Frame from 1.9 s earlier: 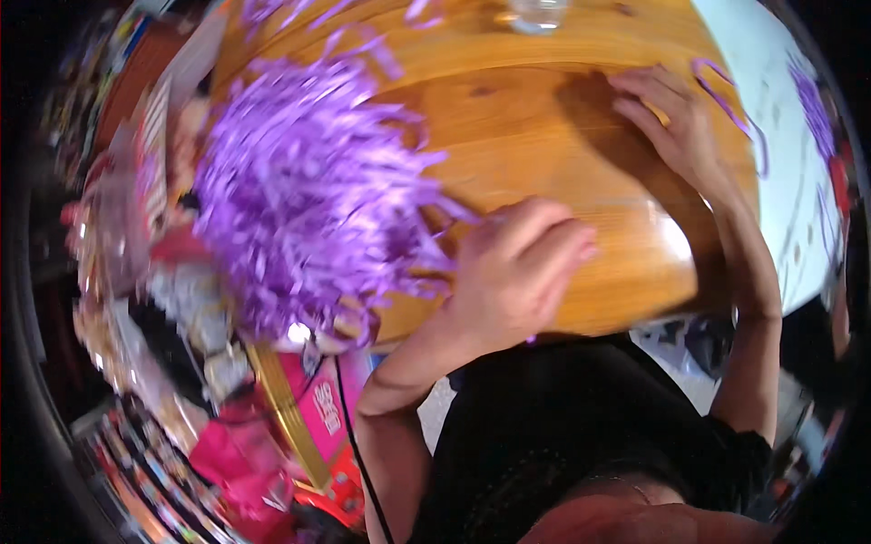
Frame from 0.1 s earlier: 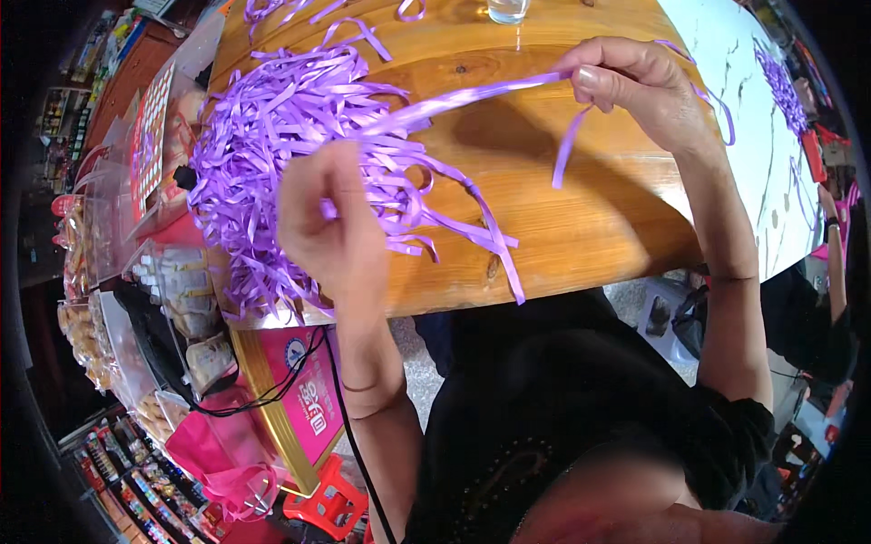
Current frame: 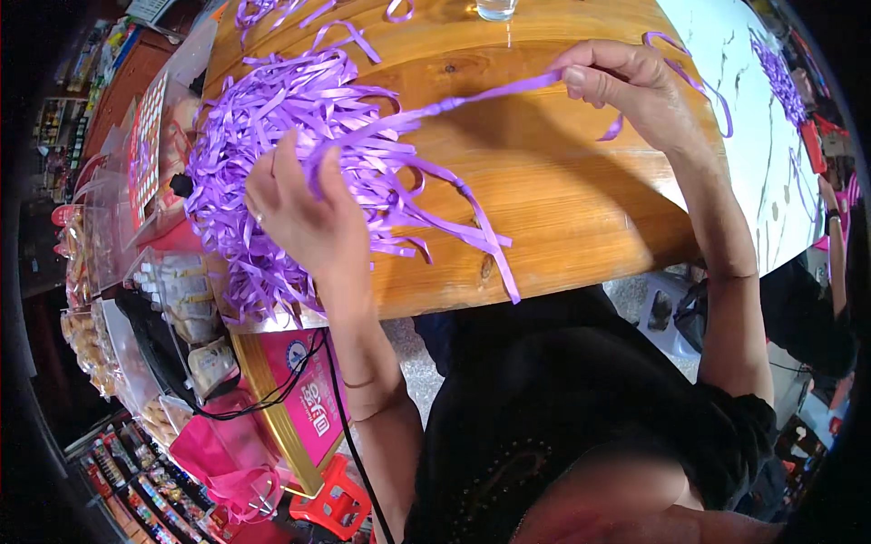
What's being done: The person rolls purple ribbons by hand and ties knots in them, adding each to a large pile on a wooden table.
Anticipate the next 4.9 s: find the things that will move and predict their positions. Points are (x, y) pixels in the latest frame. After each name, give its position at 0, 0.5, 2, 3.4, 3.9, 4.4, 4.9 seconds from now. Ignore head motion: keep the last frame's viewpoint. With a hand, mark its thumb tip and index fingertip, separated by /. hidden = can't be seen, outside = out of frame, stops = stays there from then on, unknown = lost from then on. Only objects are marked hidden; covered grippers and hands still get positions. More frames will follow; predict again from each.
purple satin ribbon: (456, 102) (536, 107) (527, 115) (532, 98) (535, 107) (528, 105) (522, 103)
left hand: (325, 140)/(301, 125) (511, 121)/(509, 119) (518, 117)/(512, 108) (539, 118)/(526, 98) (527, 109)/(526, 103) (531, 115)/(530, 111) (521, 110)/(516, 106)
right hand: (560, 80)/(543, 75) (582, 99)/(565, 84) (553, 131)/(539, 115) (554, 117)/(547, 99) (554, 125)/(547, 102) (560, 126)/(554, 107) (551, 113)/(553, 97)

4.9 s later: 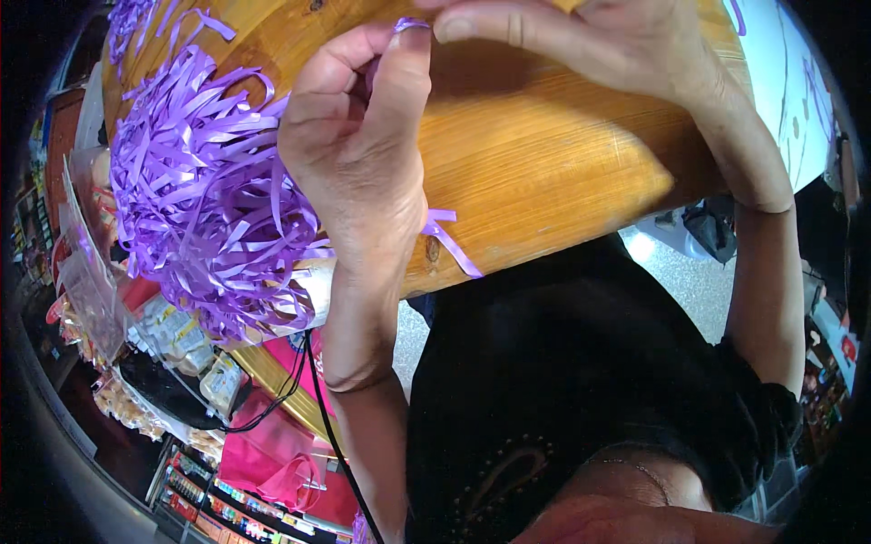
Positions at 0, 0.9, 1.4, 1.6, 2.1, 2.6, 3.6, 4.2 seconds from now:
purple satin ribbon: (410, 24) (416, 31) (428, 29) (425, 36) (398, 37) (414, 43) (437, 41) hidden
left hand: (413, 36)/(406, 30) (424, 45)/(411, 41) (434, 53)/(416, 34) (419, 60)/(404, 37) (389, 66)/(377, 43) (422, 72)/(403, 44) (419, 68)/(408, 48) (418, 67)/(417, 56)
right hand: (465, 27)/(461, 0) (460, 41)/outside (447, 26)/(432, 1) (464, 35)/(444, 13) (458, 49)/(424, 33) (463, 55)/(458, 42) (476, 40)/(461, 28) (453, 80)/(422, 31)

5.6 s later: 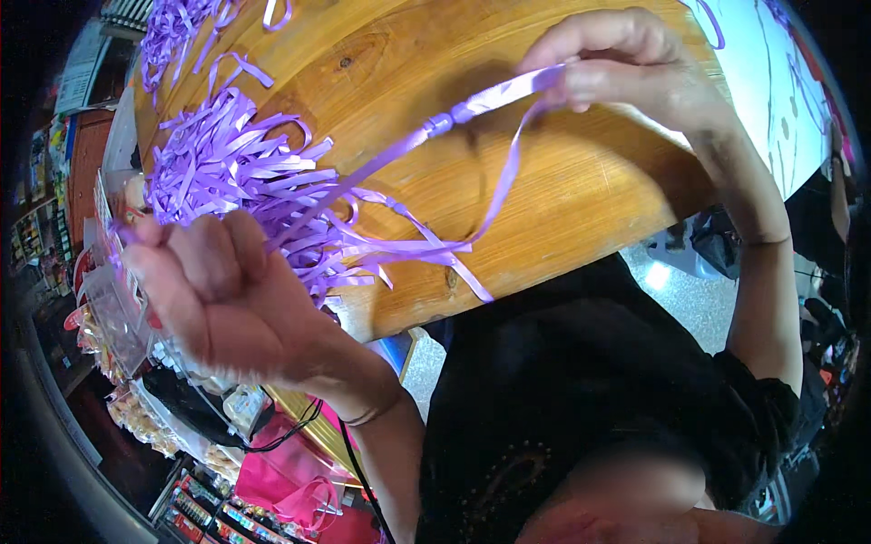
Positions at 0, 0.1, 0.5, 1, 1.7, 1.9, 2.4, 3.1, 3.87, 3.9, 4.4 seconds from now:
purple satin ribbon: (497, 95) (533, 91) (462, 115) (516, 91) (514, 84) (507, 89) (514, 97) (512, 75) (530, 153) (530, 153) (525, 171)
left hand: (133, 253)/(149, 219) (151, 236)/(168, 208) (173, 201)/(119, 247) (478, 101)/(472, 103) (502, 93)/(505, 89) (493, 103)/(491, 92) (500, 104)/(494, 89) (508, 92)/(495, 74) (518, 97)/(514, 88) stops
right hand: (554, 93)/(523, 78) (584, 74)/(554, 57) (587, 79)/(560, 66) (604, 91)/(579, 65) (576, 89)/(566, 39) (576, 90)/(564, 35) (574, 97)/(552, 78) (543, 91)/(519, 74) (540, 128)/(515, 87) (541, 127)/(517, 86) (537, 108)/(524, 77)

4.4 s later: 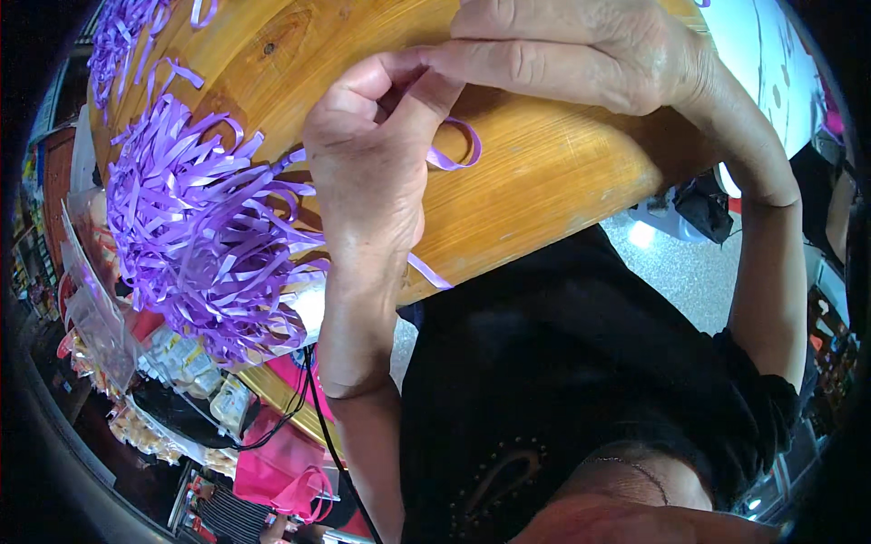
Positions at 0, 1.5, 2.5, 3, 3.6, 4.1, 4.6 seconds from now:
purple satin ribbon: (467, 147) (442, 140) (451, 155) (450, 155) (440, 150) (432, 47) (353, 77)
left hand: (453, 62)/(451, 53) (393, 81)/(386, 58) (416, 86)/(407, 68) (415, 92)/(403, 77) (397, 89)/(386, 79) (419, 100)/(415, 73) (261, 221)/(243, 203)
right hand: (476, 72)/(454, 35) (430, 80)/(413, 51) (469, 61)/(474, 44) (457, 80)/(423, 41) (471, 80)/(435, 32) outside unknown

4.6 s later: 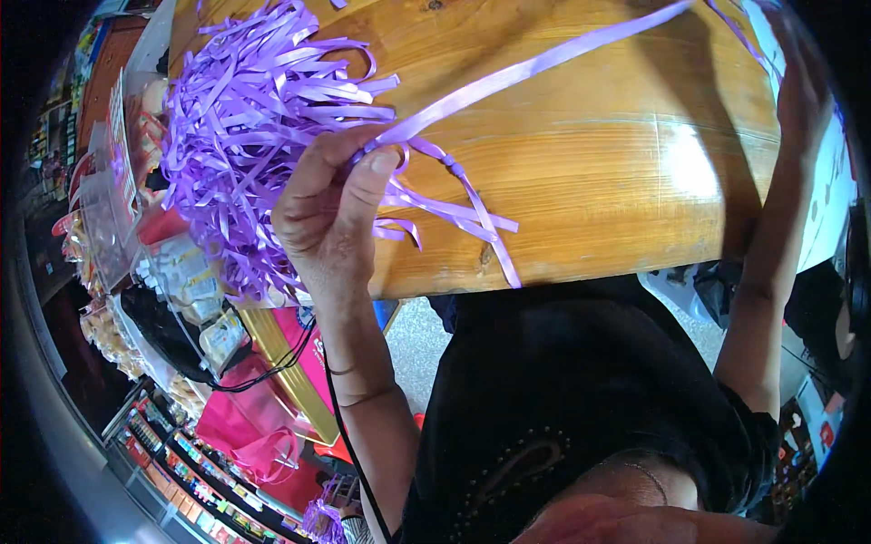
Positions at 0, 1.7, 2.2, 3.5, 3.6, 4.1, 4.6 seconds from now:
purple satin ribbon: (524, 69) (541, 58) (519, 50) (561, 182) (565, 183) (558, 190) (550, 195)
left hand: (392, 156)/(376, 131) (197, 239)/(213, 230) (155, 221)/(183, 209) (509, 142)/(509, 131) (521, 150)/(515, 138) (495, 146)/(486, 117) (520, 143)/(501, 110)

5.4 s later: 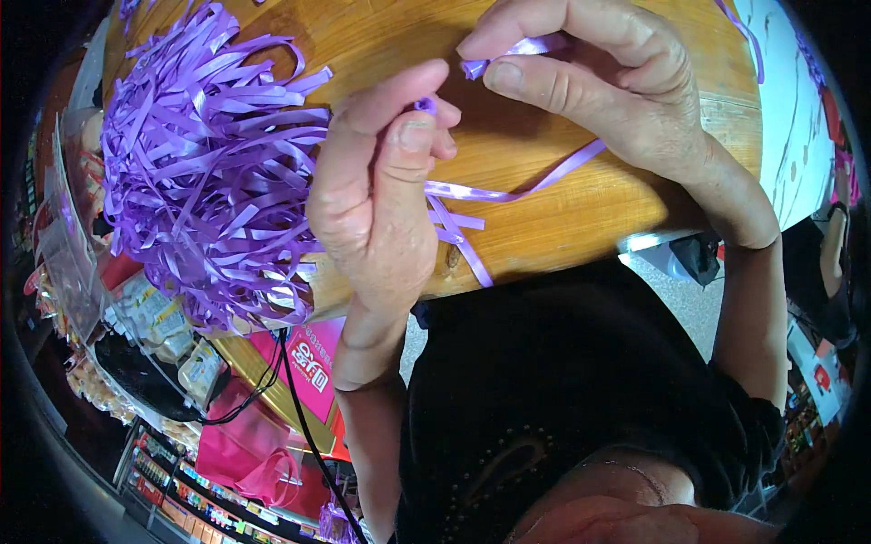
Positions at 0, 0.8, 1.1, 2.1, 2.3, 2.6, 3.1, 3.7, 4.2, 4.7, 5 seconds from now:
purple satin ribbon: (524, 193) (518, 192) (520, 191) (521, 191) (524, 194) (525, 193) (527, 202) (530, 216) (526, 223) (503, 185) (635, 72)
left hand: (423, 117)/(415, 76) (446, 127)/(423, 92) (449, 125)/(433, 96) (465, 134)/(455, 115) (466, 145)/(460, 123) (464, 150)/(454, 127) (483, 169)/(460, 138) (494, 180)/(472, 154) (475, 148)/(462, 130) (382, 120)/(352, 79) (437, 126)/(437, 105)
right hand: (514, 91)/(474, 56) (498, 123)/(458, 85) (498, 122)/(463, 84) (501, 144)/(483, 119) (507, 147)/(486, 123) (508, 155)/(471, 113) (514, 151)/(497, 126) (526, 181)/(502, 135) (496, 139)/(470, 97) (605, 31)/(594, 11) unknown

